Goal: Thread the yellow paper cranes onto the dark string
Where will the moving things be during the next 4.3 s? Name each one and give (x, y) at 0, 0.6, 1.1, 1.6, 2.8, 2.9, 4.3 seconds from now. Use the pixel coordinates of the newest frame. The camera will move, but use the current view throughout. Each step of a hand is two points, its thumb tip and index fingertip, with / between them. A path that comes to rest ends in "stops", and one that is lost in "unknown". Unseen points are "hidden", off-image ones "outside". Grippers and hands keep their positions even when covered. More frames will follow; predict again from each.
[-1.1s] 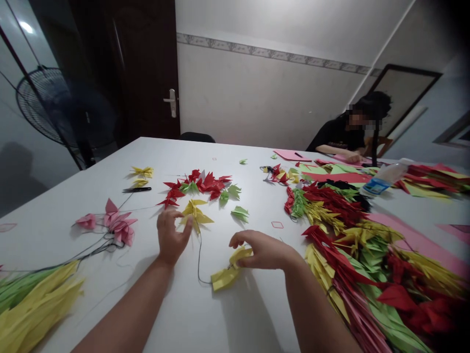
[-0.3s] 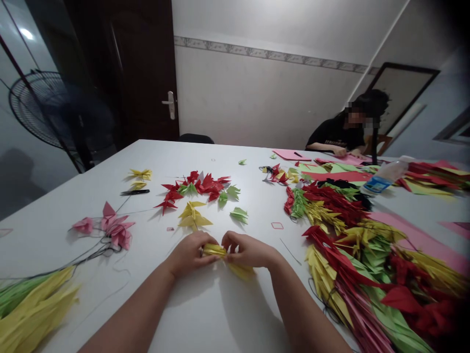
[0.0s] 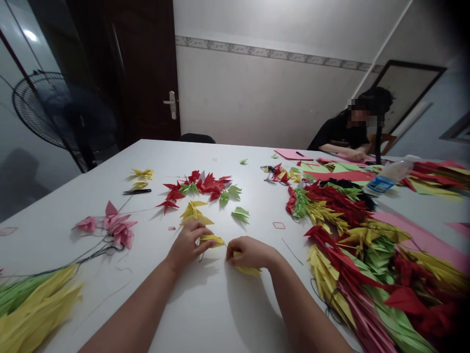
left hand: (215, 241)/(213, 236) (213, 247)/(214, 241) (218, 254)/(211, 245) (220, 256)/(218, 246) (212, 240)/(214, 234) (212, 239)/(214, 234) (211, 243)/(208, 247)
right hand: (234, 262)/(228, 262) (241, 228)/(247, 240) (229, 235)/(237, 240) (230, 229)/(237, 235) (221, 239)/(218, 234) stops

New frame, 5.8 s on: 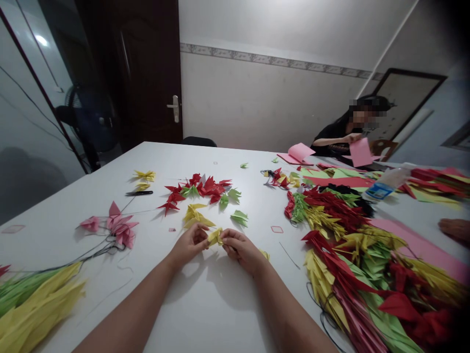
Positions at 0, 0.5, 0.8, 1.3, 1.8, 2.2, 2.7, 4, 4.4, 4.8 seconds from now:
string of yellow paper cranes: (214, 237) (215, 242) (218, 244) (208, 227) (206, 226) (208, 227) (210, 230) (214, 236) stops
left hand: (213, 240)/(209, 232) (214, 244)/(213, 243) (215, 244)/(209, 245) (206, 230)/(199, 236) (204, 233)/(200, 237) (207, 234)/(201, 239) (210, 237)/(203, 241) (213, 240)/(202, 245) stops
right hand: (222, 240)/(223, 239) (224, 243)/(225, 243) (224, 241)/(226, 240) (223, 237)/(226, 235) (222, 265)/(222, 261) (219, 240)/(224, 237) (221, 238)/(220, 231) (217, 235)/(215, 241) (217, 241)/(215, 244) (218, 238)/(215, 239)

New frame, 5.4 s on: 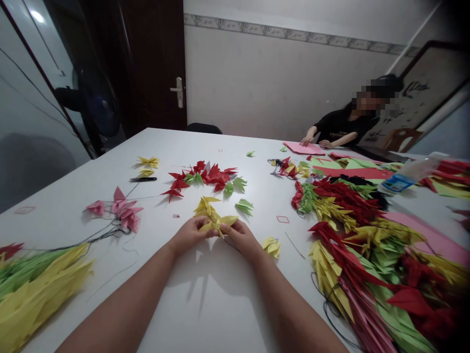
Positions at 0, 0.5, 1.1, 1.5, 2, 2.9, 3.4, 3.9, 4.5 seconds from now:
string of yellow paper cranes: (217, 224) (216, 224) (218, 228) (218, 229) (219, 226) (211, 225) (207, 218) (205, 216) (206, 214)
left hand: (218, 232)/(201, 230) (217, 233)/(202, 231) (217, 230)/(205, 234) (217, 230)/(204, 235) (215, 225)/(205, 232) (201, 237)/(197, 242) (198, 230)/(195, 236) (194, 225)/(192, 222) (215, 248)/(217, 241)
right hand: (221, 224)/(219, 226) (220, 226)/(217, 229) (219, 230)/(219, 232) (219, 226)/(224, 234) (222, 222)/(225, 230) (229, 226)/(225, 225) (272, 246)/(267, 228) (267, 250)/(258, 241) (222, 231)/(218, 228)

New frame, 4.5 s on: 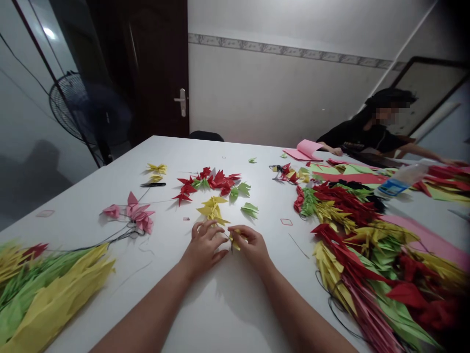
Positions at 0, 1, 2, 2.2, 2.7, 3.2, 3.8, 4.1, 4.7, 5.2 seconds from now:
string of yellow paper cranes: (216, 216) (217, 215) (218, 219) (217, 219) (220, 223) (222, 226) (224, 230) (224, 230) (222, 226) (222, 226)
left hand: (225, 247)/(227, 242) (219, 236)/(221, 239) (225, 244)/(223, 242) (235, 253)/(226, 250) (226, 243)/(225, 247) (224, 238)/(223, 244) (225, 237)/(217, 243) (226, 238)/(218, 243) (226, 240)/(215, 244) (225, 239)/(215, 245)
right hand: (232, 232)/(227, 229) (234, 233)/(228, 229) (237, 231)/(239, 232) (234, 235)/(235, 236) (240, 229)/(240, 232) (230, 234)/(233, 237) (233, 231)/(235, 237) (231, 232)/(233, 239) (230, 237)/(233, 246) (233, 233)/(241, 226)

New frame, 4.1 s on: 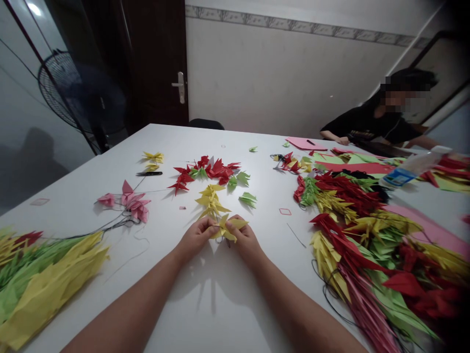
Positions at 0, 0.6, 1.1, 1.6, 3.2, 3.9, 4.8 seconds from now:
string of yellow paper cranes: (220, 219) (217, 215) (218, 215) (217, 212) (219, 214) (220, 218) (242, 235)
left hand: (221, 227)/(214, 232) (221, 229)/(210, 233) (220, 227)/(210, 233) (218, 223)/(207, 231) (217, 231)/(212, 237) (217, 231)/(213, 237) (215, 216)/(217, 206)
right hand: (226, 221)/(229, 227) (225, 226)/(229, 235) (229, 221)/(237, 215) (218, 246)/(231, 254) (312, 334)/(314, 342) (224, 243)/(227, 246) (283, 250)/(284, 257)

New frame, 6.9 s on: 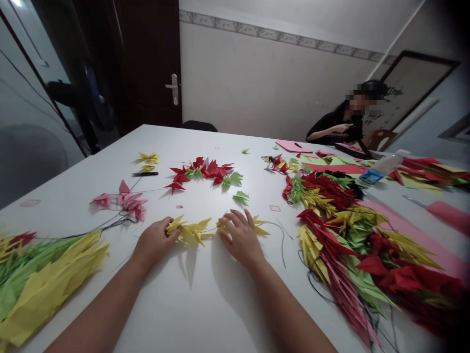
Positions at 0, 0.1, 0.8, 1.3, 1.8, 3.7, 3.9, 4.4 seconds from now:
string of yellow paper cranes: (209, 231) (208, 232) (212, 231) (215, 230) (210, 230) (222, 226) stops
left hand: (180, 227)/(176, 229) (180, 227)/(176, 229) (181, 227)/(177, 228) (181, 227)/(178, 229) (182, 225)/(178, 223) (176, 256)/(175, 238) (179, 237)/(173, 221) (177, 217)/(176, 212)
right hand: (221, 231)/(217, 221) (232, 228)/(227, 224) (218, 224)/(214, 227) (198, 230)/(196, 231) (212, 228)/(210, 232) (270, 238)/(269, 230) (258, 232)/(255, 219) (268, 232)/(266, 228)

